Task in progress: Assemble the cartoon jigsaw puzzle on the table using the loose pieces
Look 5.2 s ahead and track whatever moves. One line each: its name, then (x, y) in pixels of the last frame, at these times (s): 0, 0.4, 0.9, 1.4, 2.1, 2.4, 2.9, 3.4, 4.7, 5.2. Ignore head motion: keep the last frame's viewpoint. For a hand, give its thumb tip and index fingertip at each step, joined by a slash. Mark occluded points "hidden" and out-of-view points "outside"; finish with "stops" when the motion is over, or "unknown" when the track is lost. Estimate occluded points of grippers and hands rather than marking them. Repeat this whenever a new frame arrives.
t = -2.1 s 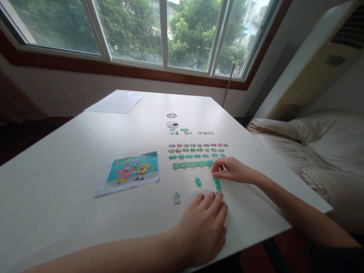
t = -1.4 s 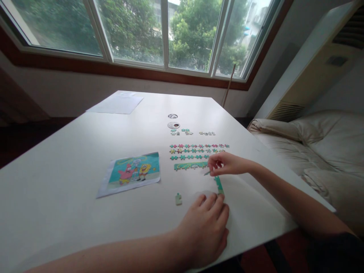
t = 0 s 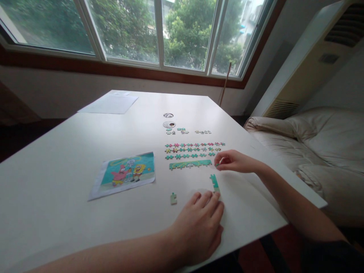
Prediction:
right hand: (218, 170)/(216, 168) (214, 172)/(215, 172) (213, 171)/(214, 170) (213, 168)/(214, 167) (212, 166)/(213, 163) (213, 166)/(209, 162) (213, 166)/(209, 163) (213, 170)/(210, 163) (218, 187)/(208, 162) (206, 151)/(204, 148)

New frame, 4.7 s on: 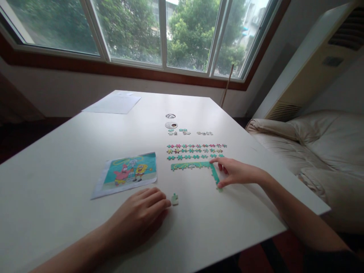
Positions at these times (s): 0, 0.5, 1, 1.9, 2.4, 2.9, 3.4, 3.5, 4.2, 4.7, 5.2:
teal edge puzzle piece: (185, 130) (185, 130) (186, 130) (185, 141) (195, 185) (194, 186) stops
teal edge puzzle piece: (181, 130) (181, 130) (181, 130) (181, 130) (181, 130) (181, 130) (181, 130) (181, 130) (180, 129) (200, 186) (199, 181)
left hand: (163, 209)/(171, 211) (165, 211)/(177, 204) (164, 216)/(179, 204) (165, 216)/(179, 203) stops
right hand: (219, 189)/(210, 164) (208, 152)/(206, 150) (187, 129)/(186, 128) (185, 143)/(185, 141) (198, 179)/(198, 181) (198, 185)/(190, 188) (187, 132)/(184, 131) (183, 131)/(182, 129) (181, 131)/(179, 128) (202, 185)/(198, 183) (198, 164)/(195, 162)

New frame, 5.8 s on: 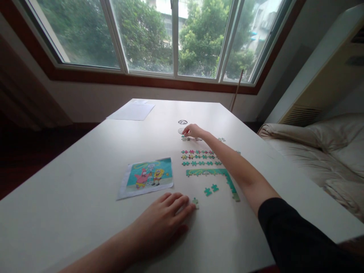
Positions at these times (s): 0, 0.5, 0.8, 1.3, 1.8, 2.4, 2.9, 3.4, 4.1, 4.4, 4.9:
pale green puzzle piece: (196, 203) (196, 203) (196, 203) (196, 203) (196, 203) (196, 203) (196, 203) (198, 202) (208, 213) stops
teal edge puzzle piece: (215, 188) (215, 188) (215, 188) (215, 188) (215, 188) (215, 188) (219, 189) (218, 191) (208, 204) (207, 204) (209, 206)
teal edge puzzle piece: (184, 136) (184, 136) (184, 137) (192, 141) (220, 180) (222, 183) stops
left hand: (183, 224)/(196, 209) (184, 223)/(195, 209) (183, 225)/(196, 209) (184, 225)/(196, 209) (184, 223)/(196, 208) (183, 222)/(196, 209) (186, 227)/(199, 212) (190, 233)/(200, 213) (200, 247)/(209, 225) stops
right hand: (186, 136)/(184, 135) (185, 138)/(184, 137) (184, 139)/(186, 139) (194, 143)/(192, 141) (221, 184)/(218, 181) (218, 191)/(210, 187) (221, 194)/(218, 192) (220, 194)/(217, 194) (210, 205)/(204, 199) (210, 205)/(205, 203) (212, 198)/(208, 196)

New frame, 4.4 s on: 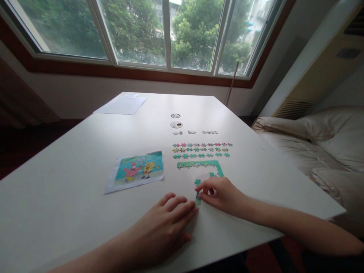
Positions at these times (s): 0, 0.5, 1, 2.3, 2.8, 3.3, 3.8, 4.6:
pale green puzzle piece: (198, 202) (198, 203) (196, 204) (196, 206) (196, 207) (196, 208) (196, 207) (192, 207)
teal edge puzzle piece: (212, 174) (212, 175) (212, 175) (214, 182) (206, 195) (202, 192) (203, 192) (199, 190)
left hand: (190, 234)/(199, 213) (191, 235)/(199, 212) (188, 233)/(198, 213) (186, 222)/(197, 201) (186, 222)/(197, 203) (186, 223)/(197, 203) (187, 223)/(198, 203) (187, 222)/(195, 202)
right hand: (201, 196)/(196, 193) (203, 188)/(198, 187) (215, 176)/(215, 174) (218, 186)/(213, 183) (208, 198)/(212, 192) (203, 192)/(202, 192) (203, 194)/(204, 192) (208, 182)/(205, 178)

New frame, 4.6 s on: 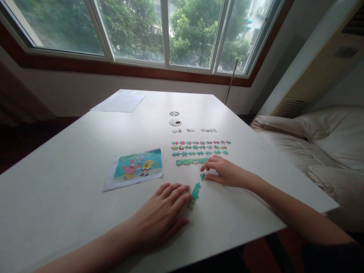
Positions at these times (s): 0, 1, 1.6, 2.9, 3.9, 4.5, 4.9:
pale green puzzle piece: (191, 204) (193, 203) (195, 205) (185, 194) (180, 189) stops
teal edge puzzle piece: (202, 177) (198, 180) (198, 182) (181, 172) (179, 169) stops
teal edge puzzle piece: (195, 196) (196, 194) (196, 196) (184, 186) (179, 182) stops
teal edge puzzle piece: (197, 187) (197, 187) (197, 188) (183, 179) (179, 175) stops
left hand: (185, 218)/(194, 199) (186, 219)/(196, 201) (181, 220)/(194, 203) (170, 175)/(176, 164) (170, 176)/(177, 168) (175, 180)/(179, 165) (179, 186)/(181, 166)
right hand: (206, 179)/(204, 175) (199, 179)/(201, 179) (201, 180)/(196, 180) (185, 170)/(186, 171) (182, 169)/(182, 169) (220, 175)/(211, 158) (225, 187)/(212, 159)

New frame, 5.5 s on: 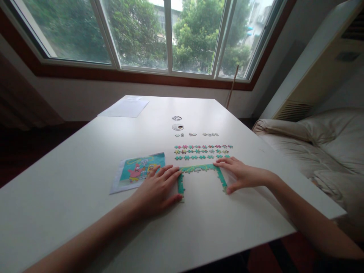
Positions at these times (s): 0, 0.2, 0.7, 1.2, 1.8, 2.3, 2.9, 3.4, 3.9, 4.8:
cream edge puzzle piece: (195, 135) (195, 135) (195, 135) (195, 135) (195, 135) (195, 135) (195, 135) (195, 135) (196, 135) (186, 195)

